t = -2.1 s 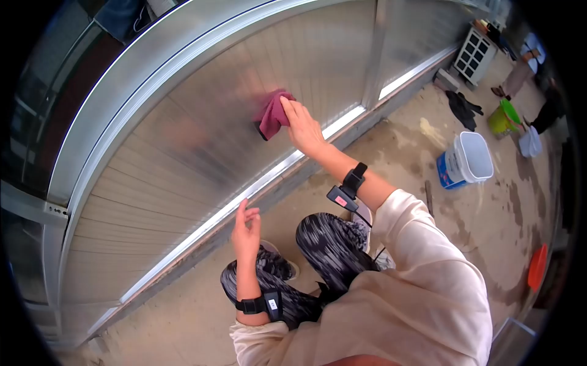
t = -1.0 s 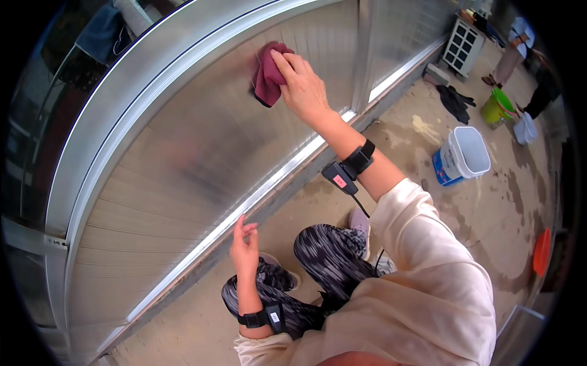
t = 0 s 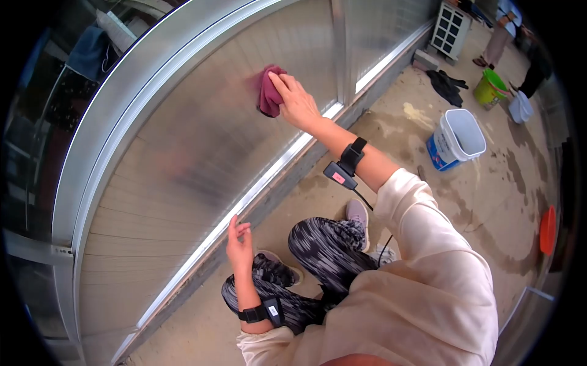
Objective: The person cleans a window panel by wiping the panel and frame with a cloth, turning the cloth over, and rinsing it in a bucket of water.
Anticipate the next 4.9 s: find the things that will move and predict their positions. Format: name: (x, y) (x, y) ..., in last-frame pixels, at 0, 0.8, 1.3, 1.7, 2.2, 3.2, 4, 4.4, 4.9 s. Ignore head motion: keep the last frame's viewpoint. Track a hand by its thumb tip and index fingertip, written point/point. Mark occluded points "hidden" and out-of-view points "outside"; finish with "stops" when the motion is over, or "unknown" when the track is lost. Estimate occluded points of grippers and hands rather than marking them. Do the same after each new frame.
maroon and gray cleaning cloth: (270, 91) (270, 45) (299, 67) (249, 58) (159, 189) (242, 206) (170, 132) (224, 166) (225, 143)
left hand: (248, 231)/(236, 216) (246, 229)/(232, 214) (249, 233)/(234, 217) (243, 234)/(227, 218) (228, 238)/(210, 226) (226, 241)/(210, 222) (212, 242)/(199, 228) (213, 238)/(201, 225) (216, 235)/(203, 221)
right hand: (285, 100)/(274, 74) (287, 47)/(276, 21) (308, 65)/(307, 49) (265, 52)/(263, 32) (167, 177)/(144, 162) (234, 207)/(241, 184) (166, 135)/(179, 113) (221, 166)/(230, 151) (223, 144)/(233, 130)

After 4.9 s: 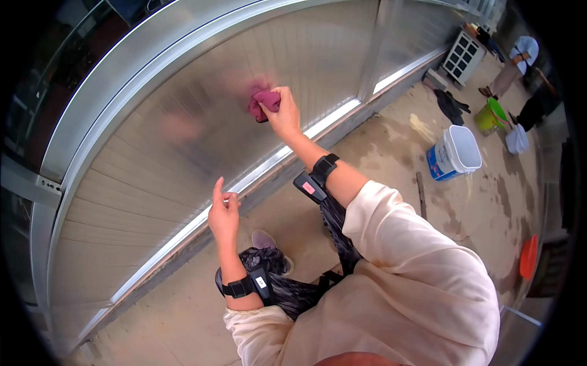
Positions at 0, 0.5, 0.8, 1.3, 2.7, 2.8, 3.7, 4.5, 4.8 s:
maroon and gray cleaning cloth: (263, 103) (283, 69) (261, 148) (155, 221) (119, 168) (143, 176) (147, 123) (220, 140) (246, 174)
left hand: (234, 195)/(221, 179) (234, 192)/(222, 177) (232, 188)/(215, 178) (143, 221)/(139, 219) (129, 167)/(123, 159) (151, 181)/(147, 172) (153, 129)/(151, 117) (222, 147)/(225, 137) (231, 165)/(233, 163)
right hand: (260, 103)/(275, 92) (276, 68)/(297, 58) (256, 151)/(261, 135) (251, 174)/(247, 157) (266, 181)/(257, 176) (264, 184)/(255, 179) (270, 181)/(263, 176) (277, 171)/(270, 166) (274, 154)/(272, 134)

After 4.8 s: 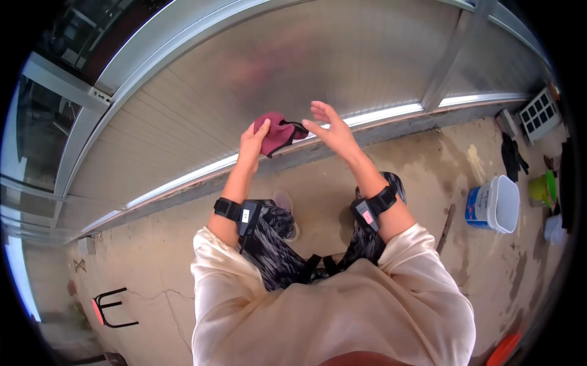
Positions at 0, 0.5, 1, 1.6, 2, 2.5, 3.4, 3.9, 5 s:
maroon and gray cleaning cloth: (278, 133) (283, 150) (266, 154) (298, 140) (303, 142) (296, 150) (313, 162) (295, 148) (299, 150)
left hand: (266, 120)/(271, 119) (263, 146)/(269, 141) (246, 149)/(265, 143) (267, 142)/(273, 140) (298, 154)/(291, 134) (269, 146)/(275, 147) (300, 161)/(296, 157) (279, 148)/(278, 132) (276, 142)/(276, 144)
right hand: (306, 123)/(314, 104) (291, 129)/(289, 130) (282, 126)/(285, 128) (312, 112)/(310, 108) (312, 112)/(297, 121) (306, 133)/(314, 124) (323, 118)/(316, 129) (315, 133)/(315, 132) (315, 138)/(324, 130)

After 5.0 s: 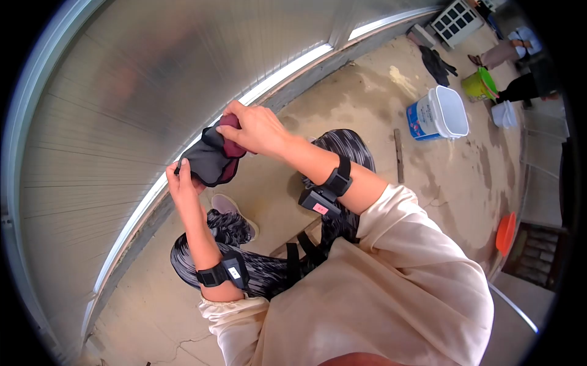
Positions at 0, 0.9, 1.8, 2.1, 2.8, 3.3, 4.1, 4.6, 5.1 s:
maroon and gray cleaning cloth: (213, 155) (228, 0) (272, 4) (283, 27) outside (308, 15) (315, 42) (324, 16) (280, 17)
left hand: (182, 158)/(184, 161) (186, 162)/(174, 148) (203, 157)/(189, 141) (206, 156)/(193, 141) (217, 152)/(205, 136) (218, 151)/(207, 136) (216, 158)/(206, 142) (208, 163)/(199, 145) (214, 154)/(205, 138)
right hand: (225, 132)/(232, 117) (223, 0)/outside (259, 9)/outside (273, 31)/(294, 25) outside (306, 10)/(317, 12) (313, 35)/(317, 37) (313, 20)/(328, 14) (263, 30)/(286, 14)

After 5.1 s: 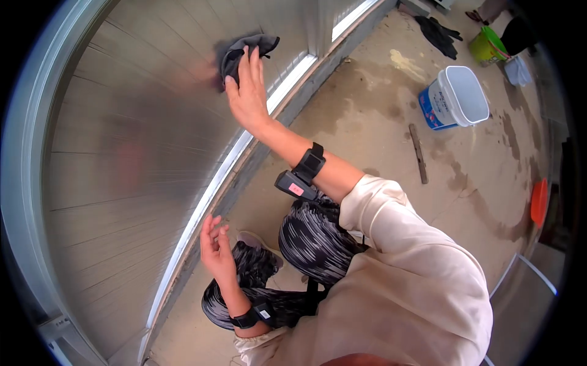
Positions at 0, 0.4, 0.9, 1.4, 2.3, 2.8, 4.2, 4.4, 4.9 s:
maroon and gray cleaning cloth: (242, 58) (277, 89) (277, 99) (217, 193) (209, 263) (206, 258) (167, 275) (180, 251) (201, 215)
left hand: (221, 230)/(208, 215) (219, 233)/(207, 219) (234, 244)/(224, 227) (229, 259)/(216, 245) (192, 279)/(201, 256) (199, 274)/(202, 260) (180, 273)/(174, 271) (195, 252)/(187, 248) (213, 222)/(196, 213)
right hand: (228, 81)/(248, 51) (266, 107)/(280, 87) (274, 112)/(278, 93) (223, 201)/(217, 182) (202, 255)/(201, 256) (203, 250)/(194, 237) (227, 249)/(218, 241) (235, 252)/(224, 245) (264, 231)/(249, 227)

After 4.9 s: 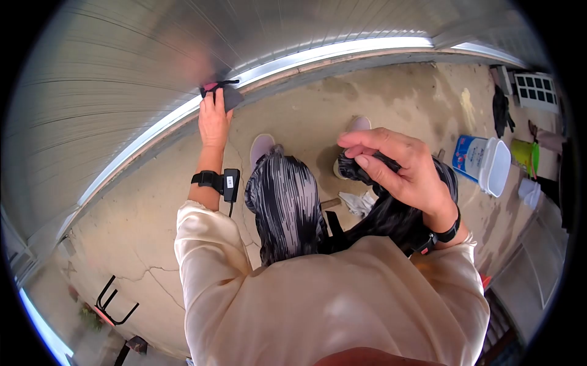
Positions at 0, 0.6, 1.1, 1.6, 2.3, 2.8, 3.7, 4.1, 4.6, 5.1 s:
maroon and gray cleaning cloth: (222, 93) (317, 61) (243, 89) (160, 134) (139, 153) (155, 142) (270, 87) (271, 112) (307, 188) (306, 180)
left hand: (229, 109)/(220, 87) (310, 70)/(322, 55) (235, 102)/(242, 83) (167, 145)/(156, 130) (147, 158)/(137, 152) (161, 148)/(152, 141) (266, 100)/(270, 82) (234, 134)/(265, 101) (268, 197)/(267, 144) (286, 171)/(278, 161)
right hand: (367, 159)/(352, 143) (344, 152)/(332, 133) (335, 138)/(321, 120) (319, 144)/(306, 127) (320, 146)/(306, 130) (321, 160)/(308, 142) (349, 162)/(335, 145) (350, 117)/(348, 87) (343, 164)/(337, 156) (326, 184)/(325, 173)

